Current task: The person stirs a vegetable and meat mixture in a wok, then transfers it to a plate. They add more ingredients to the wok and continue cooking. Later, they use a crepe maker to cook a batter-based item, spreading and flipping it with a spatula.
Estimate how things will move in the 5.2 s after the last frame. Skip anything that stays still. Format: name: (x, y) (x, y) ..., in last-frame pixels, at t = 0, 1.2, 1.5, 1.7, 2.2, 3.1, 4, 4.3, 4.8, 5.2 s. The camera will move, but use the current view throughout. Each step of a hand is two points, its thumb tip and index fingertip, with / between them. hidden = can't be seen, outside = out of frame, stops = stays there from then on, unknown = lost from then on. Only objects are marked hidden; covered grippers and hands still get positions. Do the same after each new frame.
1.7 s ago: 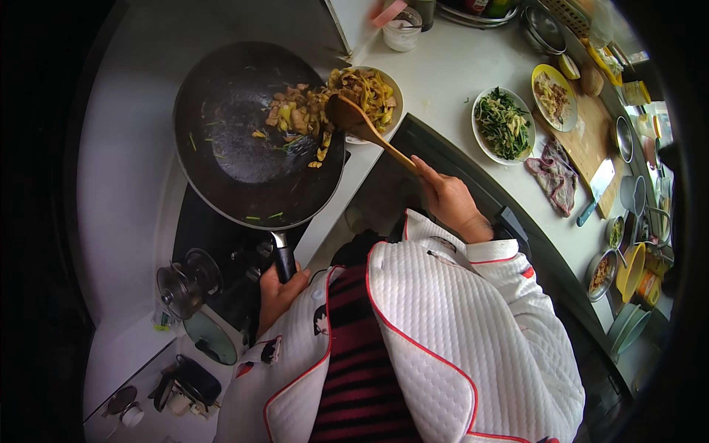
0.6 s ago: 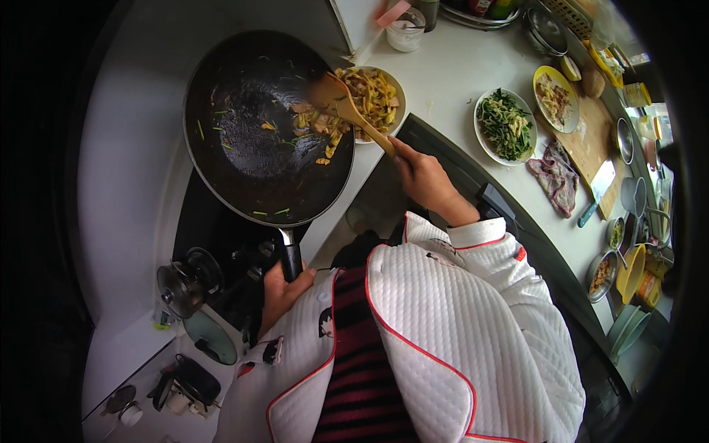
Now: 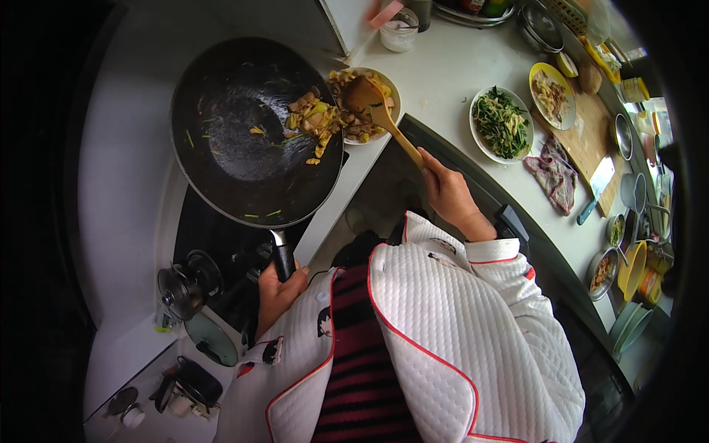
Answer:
black wok: (257, 133) (252, 139) (256, 133) (257, 127) (259, 119) (257, 119) (223, 141) (214, 155) (214, 163) (206, 156)
wooden spatula: (385, 120) (379, 125) (333, 124) (347, 117) (340, 123) (375, 123) (380, 111) (368, 94) (364, 93) (257, 133)
stir-fried vegetables and meat: (336, 111) (353, 106) (360, 105) stops
left hand: (306, 270)/(297, 278) (305, 273)/(297, 281) (309, 273)/(299, 279) (310, 270)/(301, 275) (311, 263)/(302, 268) (313, 263)/(304, 267) (292, 268)/(287, 277) (267, 262)/(268, 269) (266, 244)/(269, 248) (265, 227)/(270, 242)
right hand: (426, 173)/(420, 147) (422, 174)/(415, 147) (391, 169)/(378, 140) (394, 158)/(380, 134) (393, 157)/(378, 134) (435, 171)/(417, 144) (430, 167)/(419, 139) (411, 130)/(396, 108) (411, 110)/(394, 90) (348, 177)/(323, 141)

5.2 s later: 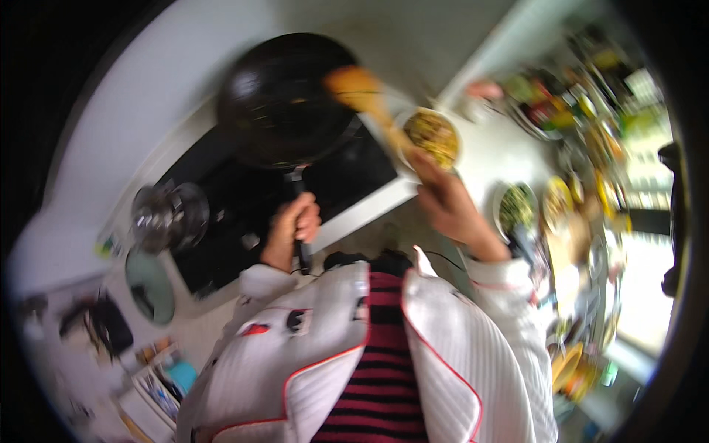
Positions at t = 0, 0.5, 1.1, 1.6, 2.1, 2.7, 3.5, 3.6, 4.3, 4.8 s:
wooden spatula: (379, 113) (324, 141) stops
left hand: (306, 196)/(303, 213) (275, 180)/(299, 183) (276, 163)/(293, 176) (268, 176)/(297, 182) (319, 180)/(343, 188) (339, 189)/(362, 191) (300, 245)/(324, 240) (302, 254)/(325, 251) (365, 284)/(373, 285) (350, 297)/(359, 293)
right hand: (421, 191)/(416, 153) (369, 177)/(361, 173) (509, 289)/(503, 285) (503, 304)/(498, 299) (481, 271)/(473, 269) (448, 218)/(443, 212) (399, 282)/(395, 283) (402, 287)/(396, 286) (514, 256)/(506, 255) (545, 213)/(539, 213)

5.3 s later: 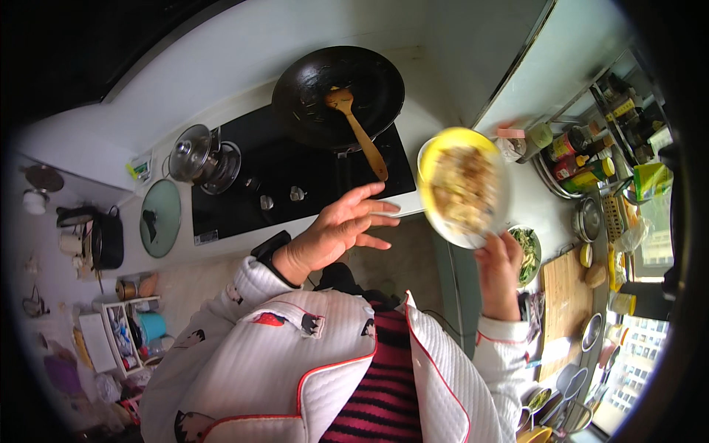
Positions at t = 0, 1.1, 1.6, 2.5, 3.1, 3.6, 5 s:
wooden spatula: (358, 131) (317, 118) (310, 118) (328, 104) (311, 111) (312, 99) (312, 112)
yellow and white plate: (464, 187) (287, 79) (296, 78) (298, 89) (298, 86) (297, 85) (287, 83)
chopped meat mixture: (463, 188) (293, 81) (300, 81) (323, 74) (346, 100) stops
left hand: (365, 216)/(384, 189) (286, 112)/(289, 88) (293, 112)/(294, 90) (298, 117)/(300, 97) (290, 116)/(298, 95) (295, 116)/(296, 93) (270, 93)/(282, 90)
right hand: (490, 235)/(483, 230) (392, 183)/(376, 159) (356, 182)/(345, 160) (346, 161)/(345, 141) (356, 175)/(345, 152) (337, 160)/(336, 139) (343, 180)/(337, 155)

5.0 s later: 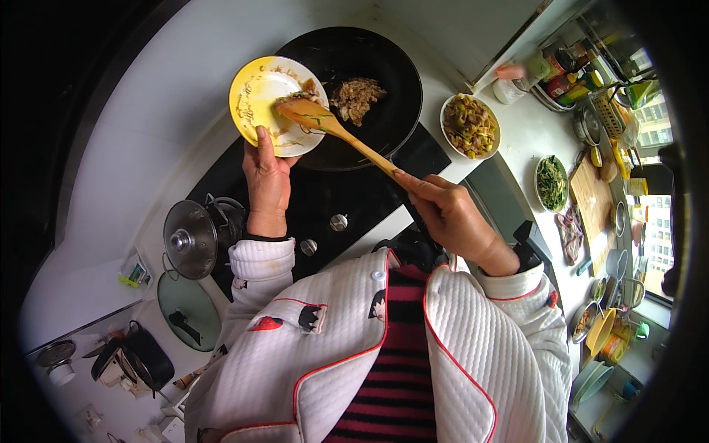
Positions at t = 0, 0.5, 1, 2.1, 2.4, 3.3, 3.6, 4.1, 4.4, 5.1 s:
wooden spatula: (343, 134) (335, 155) (402, 118) (360, 120) (381, 133) stops
yellow and white plate: (279, 106) (274, 109) (222, 132) (249, 157) (250, 161) stops
chopped meat mixture: (357, 99) (357, 99) (344, 103) (342, 114) (342, 114) (342, 114) (342, 114) hidden hidden hidden
silver stove knob: (338, 223) (338, 223) (338, 223) (338, 223) (338, 223) (338, 223) (336, 218) (347, 195) stops
left hand: (259, 128)/(263, 114) (259, 126)/(263, 114) (203, 158)/(221, 135) (237, 172)/(252, 157) (245, 181)/(263, 175) (326, 311)/(339, 300) (325, 352)/(332, 341) (336, 371)/(343, 361) (343, 371)/(350, 361) (346, 369)/(352, 360)
right hand: (413, 200)/(396, 175) (420, 219)/(401, 192) (451, 172)/(435, 149) (419, 158)/(412, 126) (435, 197)/(452, 160) (409, 222)/(411, 226) (340, 203)/(366, 198) (340, 182)/(368, 168) stops

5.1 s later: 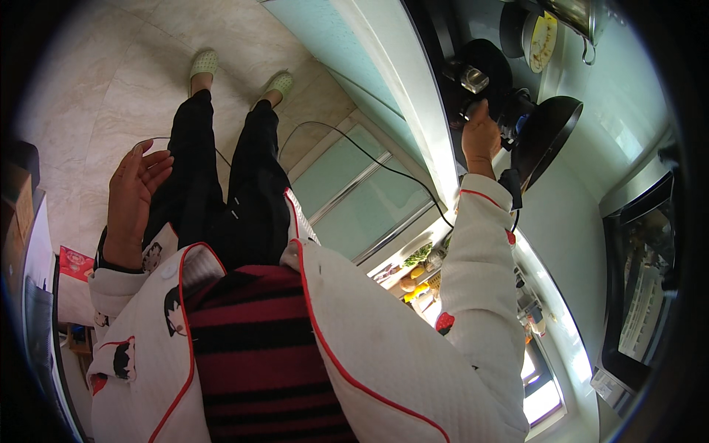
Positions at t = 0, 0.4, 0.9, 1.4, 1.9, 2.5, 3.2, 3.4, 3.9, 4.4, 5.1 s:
left hand: (136, 149)/(153, 142) (117, 137)/(134, 127) (59, 144)/(73, 127) unknown
right hand: (479, 101)/(473, 120) (481, 117)/(474, 128) (251, 49)/(271, 75) unknown

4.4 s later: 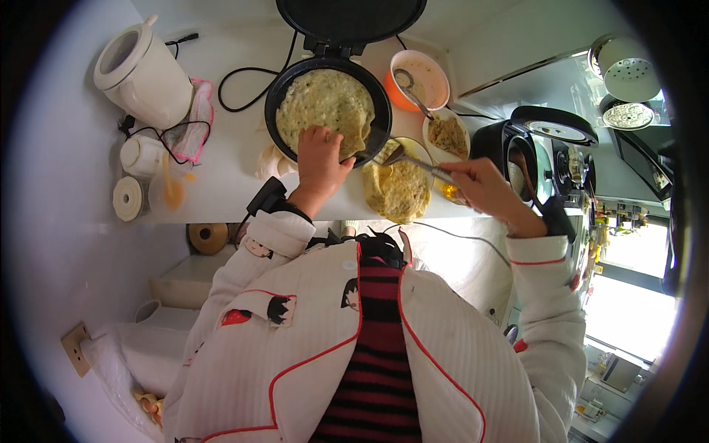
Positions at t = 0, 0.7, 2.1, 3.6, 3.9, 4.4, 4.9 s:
slotted metal spatula: (412, 162) (380, 172) (402, 142) (356, 128) (348, 133) (347, 137) (371, 149)
herb crepe: (325, 112) (322, 105) (368, 66) (324, 112) (323, 113) (321, 113) (329, 111)
left hand: (348, 158)/(341, 139) (337, 147)/(330, 135) (243, 181)/(236, 173) (260, 200)/(257, 195) (262, 203)/(259, 198) (265, 205)/(262, 200) (263, 211)/(261, 207)
right hand: (451, 175)/(438, 169) (421, 212)/(411, 197) (404, 166)/(404, 144) (382, 177)/(380, 156) (378, 182)/(374, 159) (385, 180)/(380, 157) (403, 191)/(402, 169)

